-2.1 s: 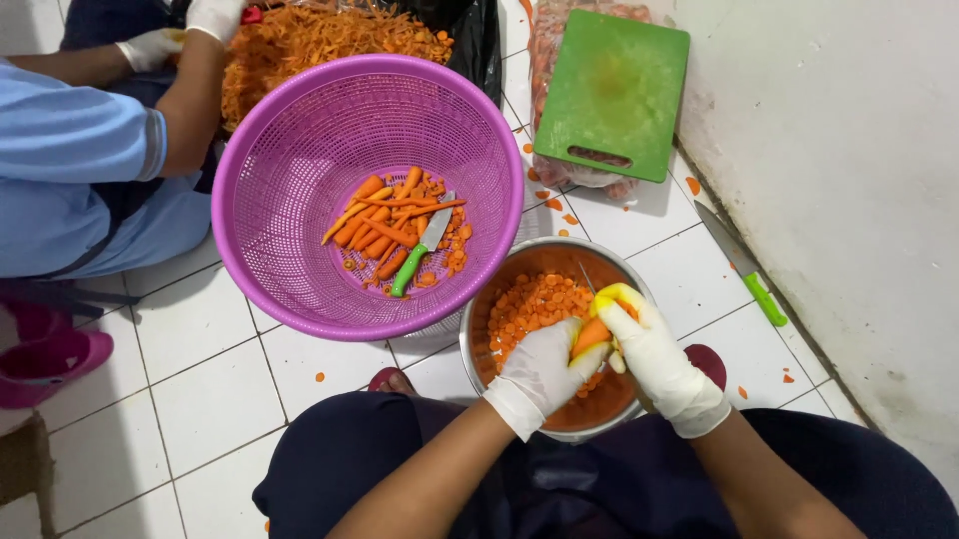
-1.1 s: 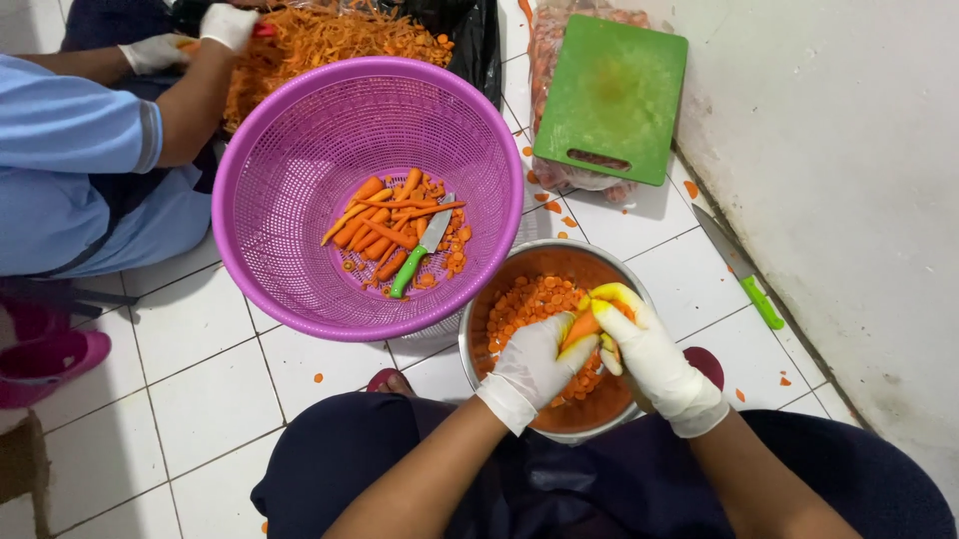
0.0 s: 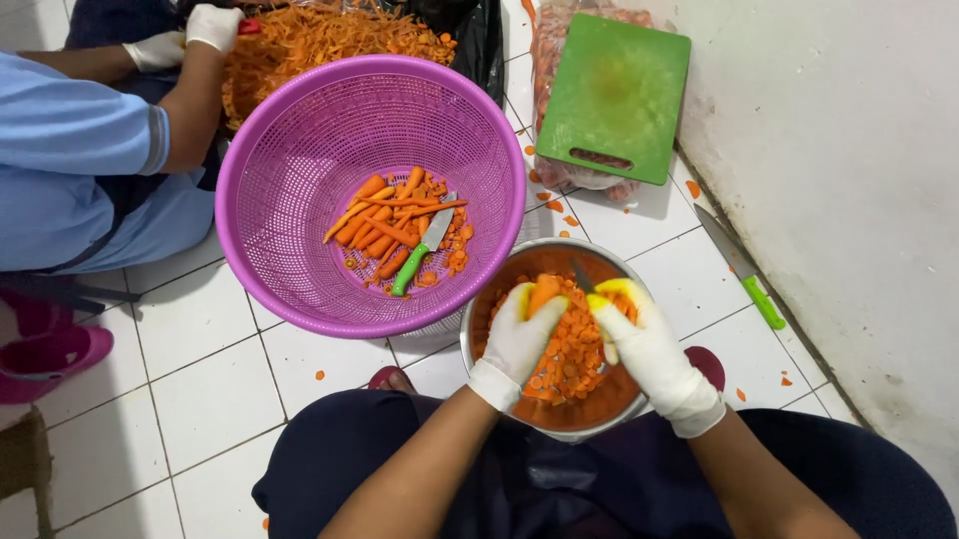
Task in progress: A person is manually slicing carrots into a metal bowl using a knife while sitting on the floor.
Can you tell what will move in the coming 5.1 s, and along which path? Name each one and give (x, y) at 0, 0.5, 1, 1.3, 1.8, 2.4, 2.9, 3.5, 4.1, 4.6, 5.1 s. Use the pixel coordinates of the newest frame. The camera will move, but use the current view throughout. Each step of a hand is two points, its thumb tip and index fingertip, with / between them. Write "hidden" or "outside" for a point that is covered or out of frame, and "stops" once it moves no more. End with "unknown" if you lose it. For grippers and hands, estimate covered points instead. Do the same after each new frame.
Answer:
dark-bladed knife with wooden handle: (590, 293) (592, 350) (594, 343) (590, 341) (632, 319) (617, 320) (608, 309) (604, 307) (599, 305) (615, 323) (610, 328)
small peeled carrot: (542, 296) (522, 296) (521, 291) (525, 292) (569, 298) (584, 310) (589, 317) (597, 327) (584, 311) stops
left hand: (574, 298)/(543, 285) (558, 298)/(543, 301) (557, 295)/(543, 293) (560, 296)/(546, 293) (570, 322)/(572, 307) (581, 334)/(564, 330) (586, 341)/(571, 335) (590, 346)/(577, 332) (585, 332)/(569, 329) stops
right hand: (596, 301)/(600, 293) (596, 313)/(594, 284) (595, 327)/(586, 302) (587, 337)/(582, 303) (636, 286)/(588, 288) (628, 298)/(597, 275) (619, 293)/(595, 276) (616, 285)/(596, 295) (614, 299)/(596, 286) (621, 296)/(602, 285) (613, 301)/(594, 290)

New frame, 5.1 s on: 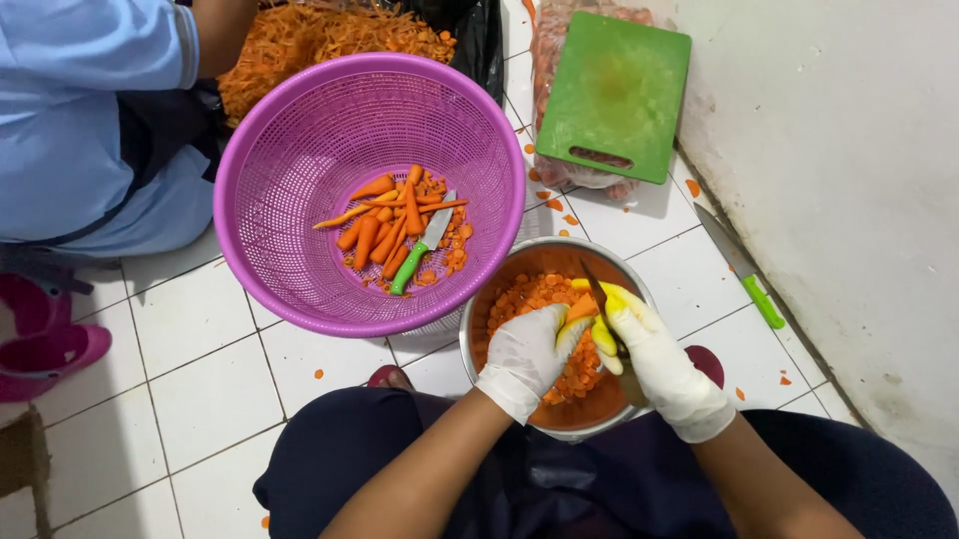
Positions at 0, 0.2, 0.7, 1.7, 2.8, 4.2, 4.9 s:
dark-bladed knife with wooden handle: (611, 326) (608, 325) (600, 321) hidden hidden (589, 300) (603, 331)
left hand: (583, 327)/(564, 329) (587, 337)/(566, 338) (580, 323)/(562, 325) (584, 341)/(565, 348) (587, 332)/(570, 338) (584, 328)/(566, 336) (579, 341)/(564, 347)

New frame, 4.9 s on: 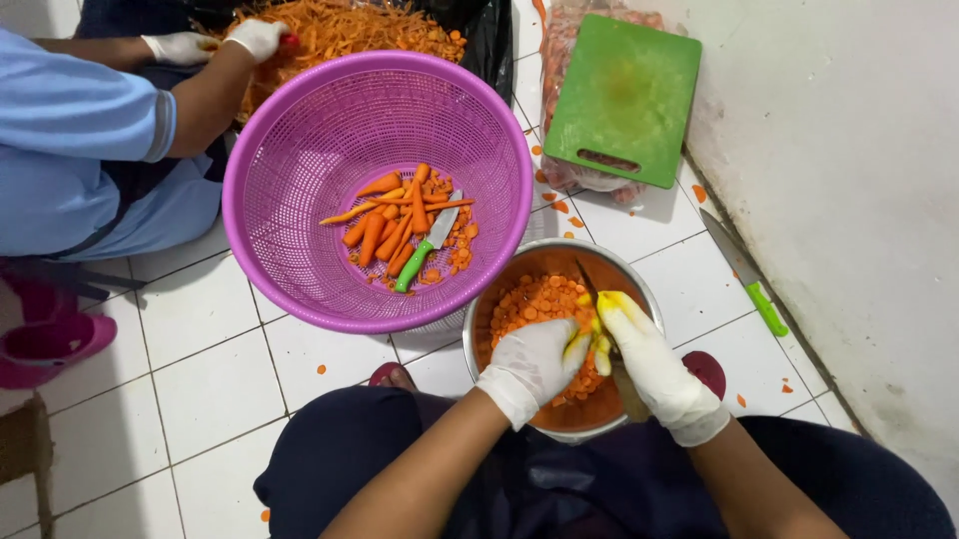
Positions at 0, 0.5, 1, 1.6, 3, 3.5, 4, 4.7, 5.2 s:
dark-bladed knife with wooden handle: (608, 332) (613, 339) (593, 379) (599, 311) (468, 248) (436, 204) (471, 232) (589, 336) (733, 273)
thick peeled carrot: (372, 240) (372, 240) (372, 228) (507, 259) (432, 245) (391, 219) (375, 211) (510, 254) (537, 244)
left hand: (585, 342)/(570, 348) (356, 249)/(382, 201) (368, 217)/(368, 218) (515, 280)/(513, 261) (480, 247)/(462, 246) (450, 206)/(408, 198) (408, 182)/(380, 195) (548, 280)/(532, 273) (559, 264)/(552, 234)
right hand: (605, 306)/(596, 299) (615, 358)/(608, 321) (597, 364)/(587, 378) (604, 328)/(588, 274) (474, 271)/(460, 223) (454, 217)/(454, 175) (469, 255)/(463, 188) (622, 303)/(612, 281) (735, 265)/(714, 260)

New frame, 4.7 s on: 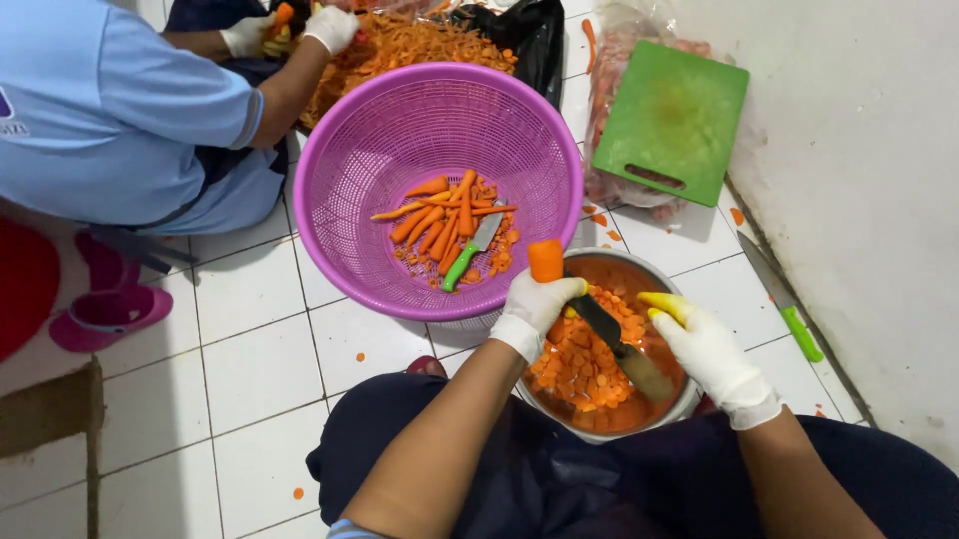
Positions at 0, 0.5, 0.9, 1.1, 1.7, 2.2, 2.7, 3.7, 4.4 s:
dark-bladed knife with wooden handle: (619, 347) (763, 296) (683, 346) (663, 360) (651, 380) (631, 382) (619, 373) (614, 360) (767, 306)
thick peeled carrot: (547, 265) (576, 256) (611, 316) (610, 324) (610, 351) (605, 356) (608, 359) (608, 319) (613, 316)
left hand: (583, 291)/(567, 284) (596, 274)/(591, 247) (625, 356)/(613, 310) (630, 362)/(613, 321) (633, 394)/(616, 344) (624, 393)/(592, 348) (630, 395)/(601, 351) (610, 348)/(600, 338) (613, 344)/(609, 334)
right hand: (652, 317)/(643, 297) (765, 287)/(744, 282) (692, 382)/(678, 357) (669, 393)/(666, 365) (645, 406)/(643, 379) (626, 407)/(626, 389) (616, 406)/(616, 393) (614, 391)/(618, 364) (752, 322)/(733, 313)

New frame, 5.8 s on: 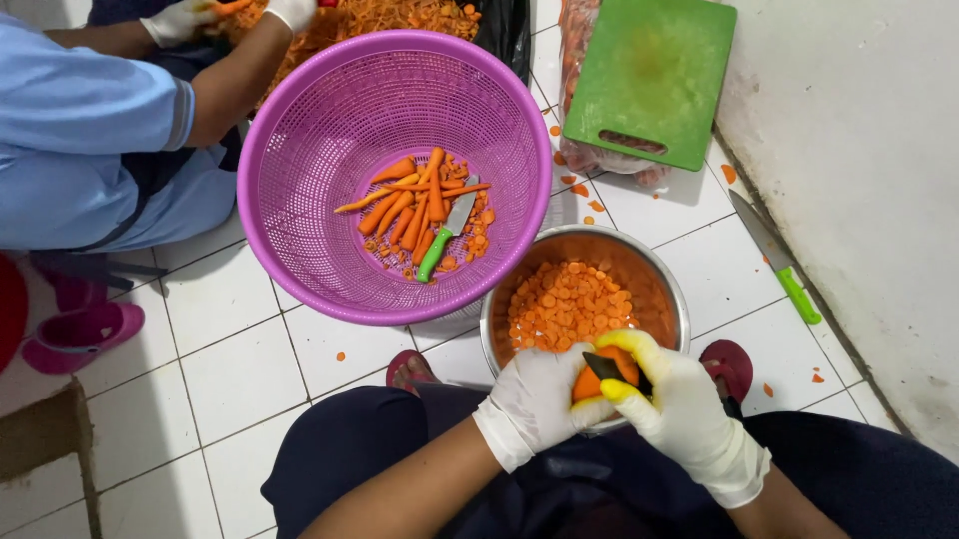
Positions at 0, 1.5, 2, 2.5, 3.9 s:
dark-bladed knife with wooden handle: (617, 377) (621, 373) (624, 346) (618, 366) (604, 316)
thick peeled carrot: (599, 374) (591, 345) (611, 376) (589, 338) (599, 347)
left hand: (615, 403)/(590, 358) (598, 375)/(580, 334) (620, 414)/(598, 363) (595, 368)/(583, 331) (601, 372)/(588, 333)
right hand: (604, 395)/(606, 343) (621, 398)/(618, 311) (611, 350)/(609, 336) (622, 391)/(613, 308) (597, 320)/(601, 315)

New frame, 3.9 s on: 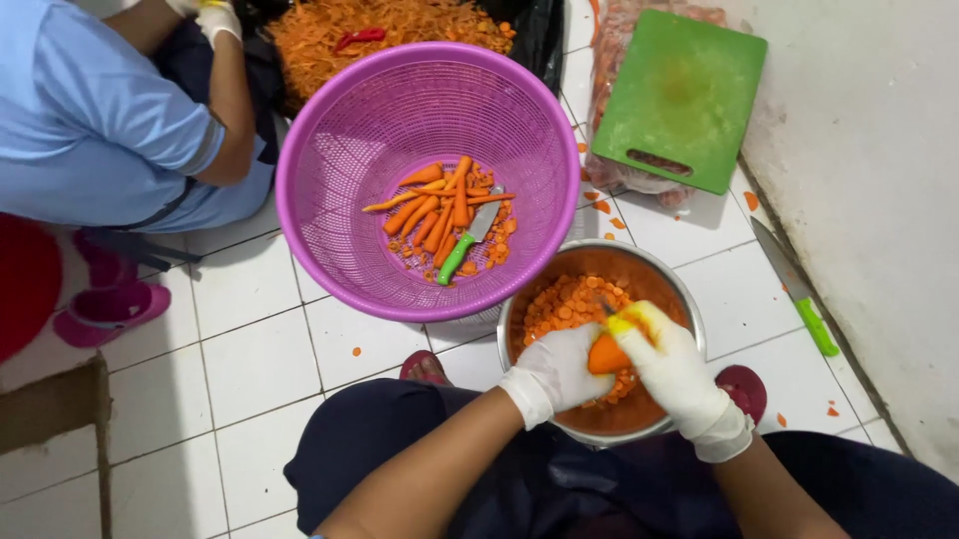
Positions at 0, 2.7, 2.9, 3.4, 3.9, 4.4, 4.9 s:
dark-bladed knife with wooden handle: (617, 322) hidden hidden (613, 348) (688, 347) (635, 347) (622, 366)
thick peeled carrot: (611, 352) hidden (602, 344) (559, 297) (596, 354) (584, 342) (587, 346)
left hand: (613, 376)/(601, 339) (581, 353)/(586, 338) (589, 355)/(595, 340) (584, 311)/(583, 297) (605, 380)/(579, 344) (601, 370)/(576, 342) (601, 374)/(580, 355)
right hand: (611, 325)/(614, 321) (637, 128)/(661, 100) (638, 118)/(654, 97) (628, 387)/(608, 308) (674, 336)/(661, 288) (634, 358)/(619, 313) (630, 384)/(613, 320)

